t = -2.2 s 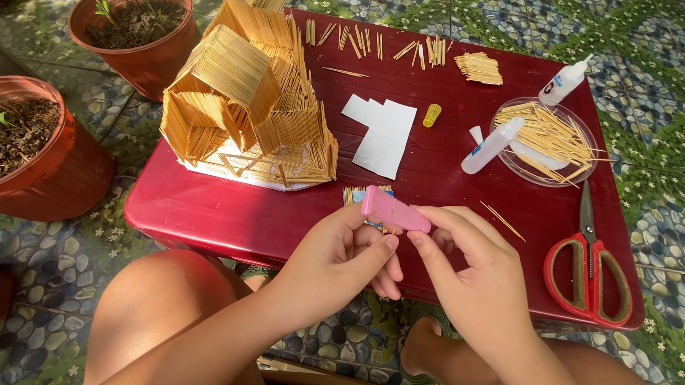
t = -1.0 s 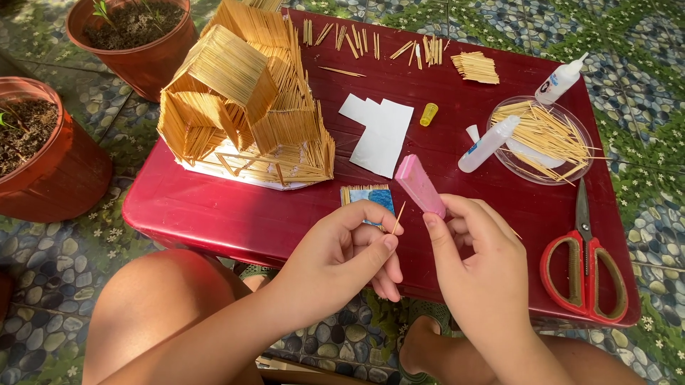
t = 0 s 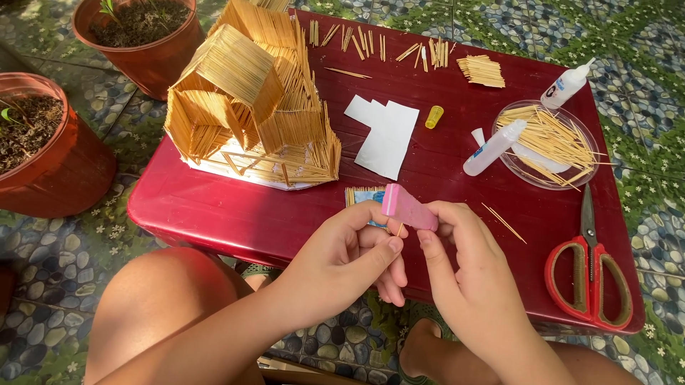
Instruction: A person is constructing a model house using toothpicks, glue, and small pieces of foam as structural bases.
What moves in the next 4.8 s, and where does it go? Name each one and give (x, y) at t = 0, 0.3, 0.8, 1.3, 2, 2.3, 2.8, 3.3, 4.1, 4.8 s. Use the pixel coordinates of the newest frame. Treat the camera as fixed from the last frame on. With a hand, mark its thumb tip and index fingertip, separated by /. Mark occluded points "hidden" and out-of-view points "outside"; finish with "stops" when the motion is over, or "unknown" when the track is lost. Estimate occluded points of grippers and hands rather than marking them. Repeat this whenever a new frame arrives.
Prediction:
pink wedge-shaped tool: (408, 209) (424, 197) (408, 211) (429, 190) (423, 191) (426, 188) (400, 208) (429, 180) (414, 193) (407, 203)
left hand: (399, 241)/(404, 241) (401, 243)/(406, 243) (401, 246)/(406, 241) (399, 244)/(403, 241) (397, 239)/(404, 238) (396, 237)/(404, 237) (389, 231)/(408, 232) stops
right hand: (429, 233)/(425, 212) (436, 229)/(430, 211) (432, 232)/(427, 212) (443, 225)/(437, 208) (438, 225)/(427, 215) (440, 222)/(432, 211) (423, 235)/(415, 216) (442, 215)/(428, 211) (438, 220)/(411, 221) (430, 230)/(421, 213)

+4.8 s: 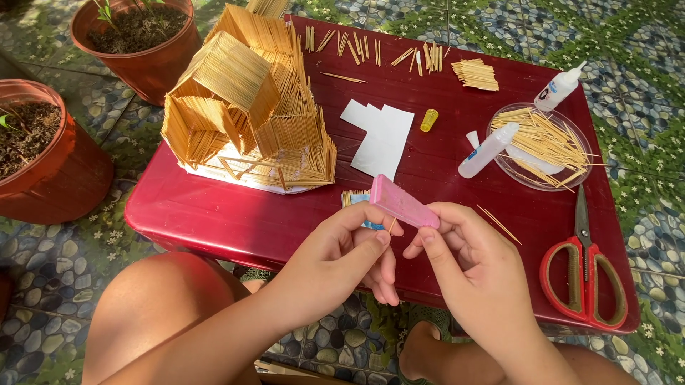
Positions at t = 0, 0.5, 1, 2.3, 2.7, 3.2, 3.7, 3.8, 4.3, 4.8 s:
pink wedge-shaped tool: (402, 204) (429, 178) (450, 214) hidden (450, 206) stops
wooden toothpick: (391, 227) (392, 224) (388, 227) (389, 199) (346, 213) stops
left hand: (387, 233)/(403, 235) (386, 231)/(403, 233) (388, 231)/(394, 237) (340, 207)/(362, 215) (317, 231)/(340, 208) (322, 237)/(345, 211) (324, 240)/(351, 213) stops
right hand: (425, 230)/(416, 214) (444, 216)/(433, 204) (467, 236)/(475, 252) (379, 238)/(389, 168) (356, 244)/(354, 194) (354, 242)/(346, 192) stops

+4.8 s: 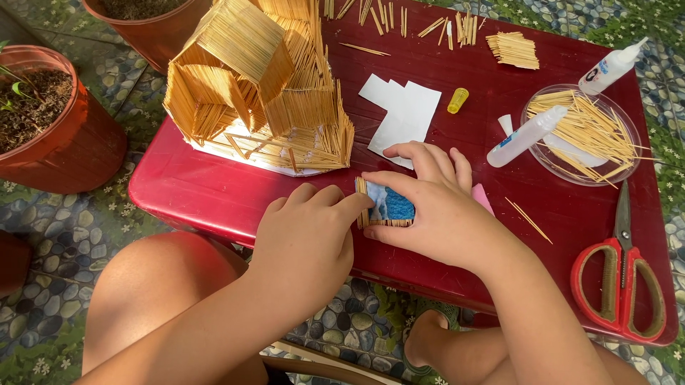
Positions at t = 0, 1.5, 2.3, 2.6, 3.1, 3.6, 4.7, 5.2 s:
left hand: (340, 227)/(365, 201) (350, 212)/(355, 193) (345, 216)/(353, 193) (342, 216)/(352, 197) (344, 217)/(352, 194) (340, 219)/(352, 195) outside outside/(414, 372)
right hand: (368, 231)/(360, 183) (364, 238)/(362, 184) (368, 239)/(373, 206) (371, 240)/(372, 206) (370, 237)/(369, 206) (369, 242)/(368, 205) (545, 221)/(535, 224) (585, 178)/(565, 176)

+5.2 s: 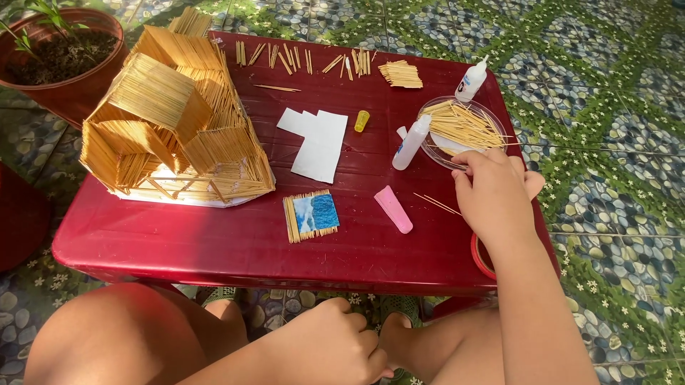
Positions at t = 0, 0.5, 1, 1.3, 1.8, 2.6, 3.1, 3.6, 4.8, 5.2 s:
pink wedge-shaped tool: (393, 209) (393, 209) (393, 209) (393, 209) (393, 209) (390, 210) (380, 207) (347, 223) (359, 219) (363, 215)
wooden toothpick: hidden hidden hidden (503, 118) (441, 205) (316, 255) (311, 258) (315, 266) (328, 266) (324, 262)
left hand: (391, 365)/(357, 360) (369, 346)/(354, 356) (383, 348)/(342, 357) (371, 324)/(331, 328) (332, 264)/(294, 297) (310, 272)/(338, 263) (301, 276)/(338, 283) (310, 284)/(338, 292) (317, 286)/(345, 292) (315, 284)/(343, 288)
right hand: (462, 168)/(451, 168) (442, 147)/(435, 147) (467, 126)/(461, 129) (518, 112)/(524, 98) (448, 194)/(439, 179) (393, 215)/(388, 205) (377, 231)/(384, 210) (343, 265)/(341, 245) (360, 255)/(355, 239) (366, 252)/(364, 235)

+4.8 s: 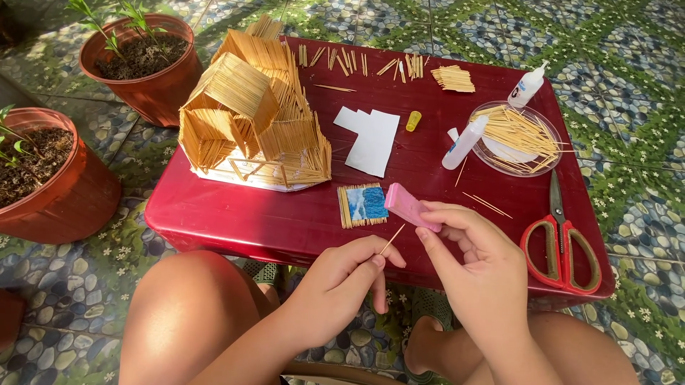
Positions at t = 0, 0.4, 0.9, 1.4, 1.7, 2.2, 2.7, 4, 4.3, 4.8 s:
pink wedge-shaped tool: (412, 209) (416, 206) (388, 225) (379, 228) (382, 228) (401, 216) (413, 206) (392, 225) (391, 221) (397, 219)
wooden toothpick: (390, 243) (386, 238) (374, 241) (379, 246) (377, 245) (378, 243) (383, 241) (382, 251) (382, 249) (378, 245)
left hand: (379, 259)/(404, 268) (379, 257)/(402, 264) (375, 250)/(392, 261) (379, 256)/(405, 251) (377, 254)/(398, 266) (379, 259)/(390, 267) (379, 263)/(390, 270) (380, 263)/(397, 272) (380, 265)/(396, 271) (378, 265)/(393, 266)
right hand: (422, 234)/(418, 219) (427, 233)/(425, 217) (405, 249)/(400, 236) (402, 245)/(395, 237) (403, 247)/(395, 237) (416, 236)/(413, 230) (423, 232)/(420, 223) (412, 243)/(411, 229) (413, 242)/(405, 228) (415, 240)/(409, 224)

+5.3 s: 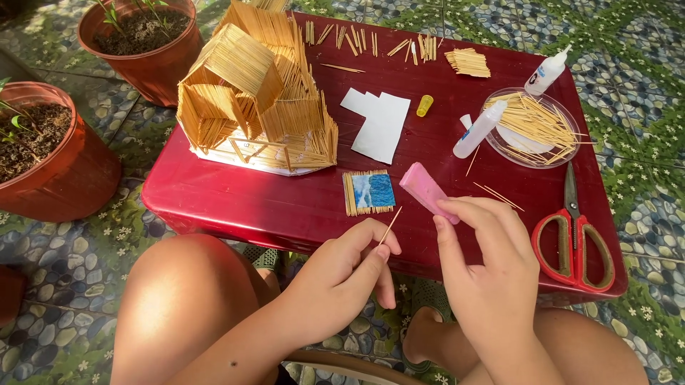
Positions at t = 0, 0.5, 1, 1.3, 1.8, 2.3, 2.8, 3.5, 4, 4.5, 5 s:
pink wedge-shaped tool: (427, 192) (397, 210) (396, 216) (399, 212) (399, 203) (417, 190) (389, 212) (416, 194) (377, 217) (401, 199) (418, 190)
left hand: (384, 251)/(398, 258) (385, 249)/(399, 256) (383, 242)/(402, 253) (384, 241)/(409, 250) (379, 229)/(398, 246) (385, 237)/(406, 246) (389, 240)/(401, 245) (399, 248)/(408, 253) (393, 246)/(405, 247) (384, 240)/(401, 242) (385, 240)/(403, 245)
right hand: (439, 220)/(435, 205) (418, 232)/(413, 223) (420, 228)/(415, 218) (427, 231)/(421, 222) (422, 228)/(417, 220) (436, 218)/(430, 206) (421, 231)/(410, 220) (432, 227)/(428, 219) (407, 237)/(398, 226) (424, 225)/(417, 216) (438, 220)/(432, 210)

